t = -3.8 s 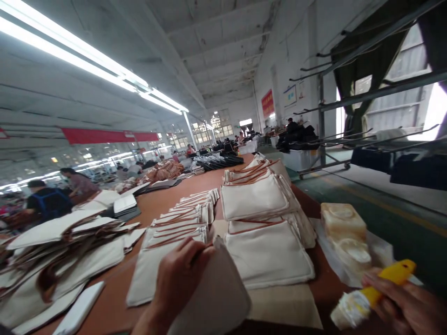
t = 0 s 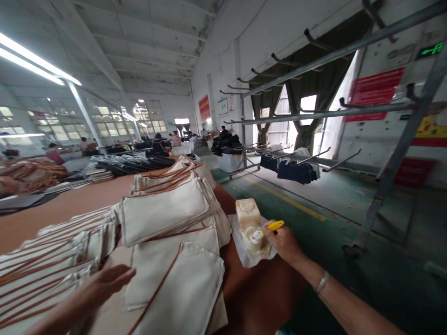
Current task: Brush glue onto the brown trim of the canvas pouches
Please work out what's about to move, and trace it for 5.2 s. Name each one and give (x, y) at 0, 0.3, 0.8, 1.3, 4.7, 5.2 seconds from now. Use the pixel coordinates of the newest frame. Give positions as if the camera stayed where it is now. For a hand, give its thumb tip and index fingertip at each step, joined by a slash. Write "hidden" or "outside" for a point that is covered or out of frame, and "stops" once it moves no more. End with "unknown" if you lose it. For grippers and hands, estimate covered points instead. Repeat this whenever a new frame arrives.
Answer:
yellow-handled glue brush: (267, 230) (260, 233) (269, 243) (249, 254) hidden hidden
brown-trimmed canvas pouch: (184, 294) (187, 295) (191, 302) (214, 330) hidden hidden
bunch of canvas pouches: (164, 212) (164, 212) (164, 212) (164, 212) (172, 212) (146, 188)
right hand: (264, 227)/(263, 231) (257, 231)/(256, 234) (265, 243)/(263, 245) (248, 241)/(250, 249) unknown

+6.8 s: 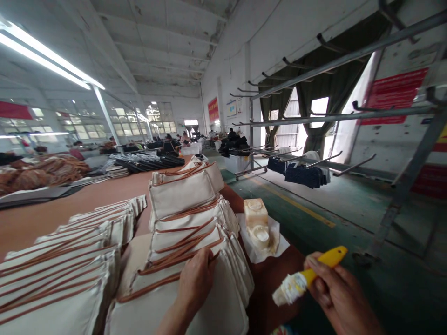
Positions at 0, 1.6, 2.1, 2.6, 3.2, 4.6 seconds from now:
yellow-handled glue brush: (309, 275) (282, 274) (309, 268) (367, 250) (269, 228) (267, 248)
brown-trimmed canvas pouch: (178, 312) outside (211, 334) (211, 310) (211, 285) (211, 321)
left hand: (213, 262)/(215, 261) (246, 314)/(242, 323) (220, 314)/(224, 314) unknown
right hand: (311, 259)/(309, 268) (275, 257)/(275, 267) (308, 255)/(305, 264) (365, 239)/(358, 245) (267, 227)/(266, 230) (267, 239)/(265, 246)

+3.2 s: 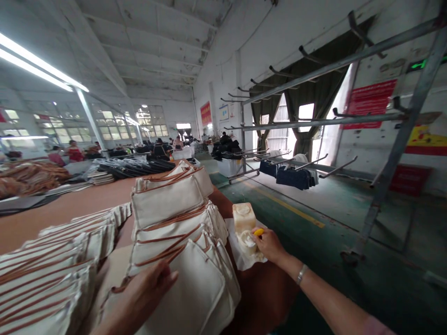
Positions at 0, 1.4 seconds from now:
yellow-handled glue brush: (256, 234) (247, 257)
brown-trimmed canvas pouch: (192, 300) outside
left hand: (177, 273)/(166, 283) (218, 299)/(220, 309)
right hand: (253, 233)/(252, 236) (247, 248)/(247, 254)

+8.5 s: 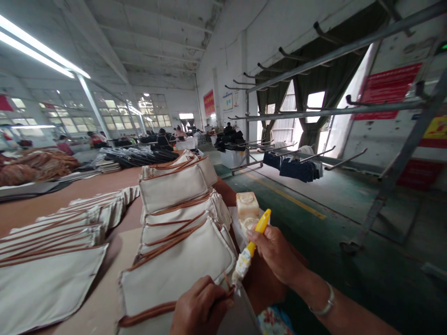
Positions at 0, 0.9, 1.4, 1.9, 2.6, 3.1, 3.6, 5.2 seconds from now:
yellow-handled glue brush: (251, 247) (294, 256) (305, 258) (304, 258) (338, 254) (365, 241) (308, 242) (269, 248)
brown-trimmed canvas pouch: (203, 324) (192, 320) (192, 327) (192, 333) (204, 320) (203, 310) (182, 283) (194, 312)
left hand: (228, 298)/(226, 303) (213, 312)/(221, 308) unknown
right hand: (250, 231)/(255, 244) (295, 239)/(294, 250) (303, 239)/(303, 251) (304, 243)/(303, 253) (335, 241)/(345, 260) (362, 231)/(371, 242) (309, 229)/(312, 242) (271, 237)/(272, 247)

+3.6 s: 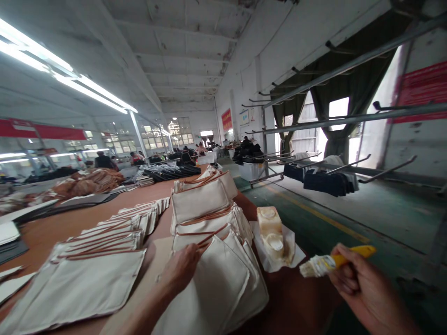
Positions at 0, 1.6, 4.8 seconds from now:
yellow-handled glue brush: (337, 261) (294, 264) (328, 280)
brown-trimmed canvas pouch: (210, 290) (221, 323) (82, 301)
left hand: (198, 251)/(196, 258) (249, 289)/(252, 296) unknown
right hand: (337, 247)/(342, 261) (296, 252)/(298, 264) (325, 262)/(329, 273)

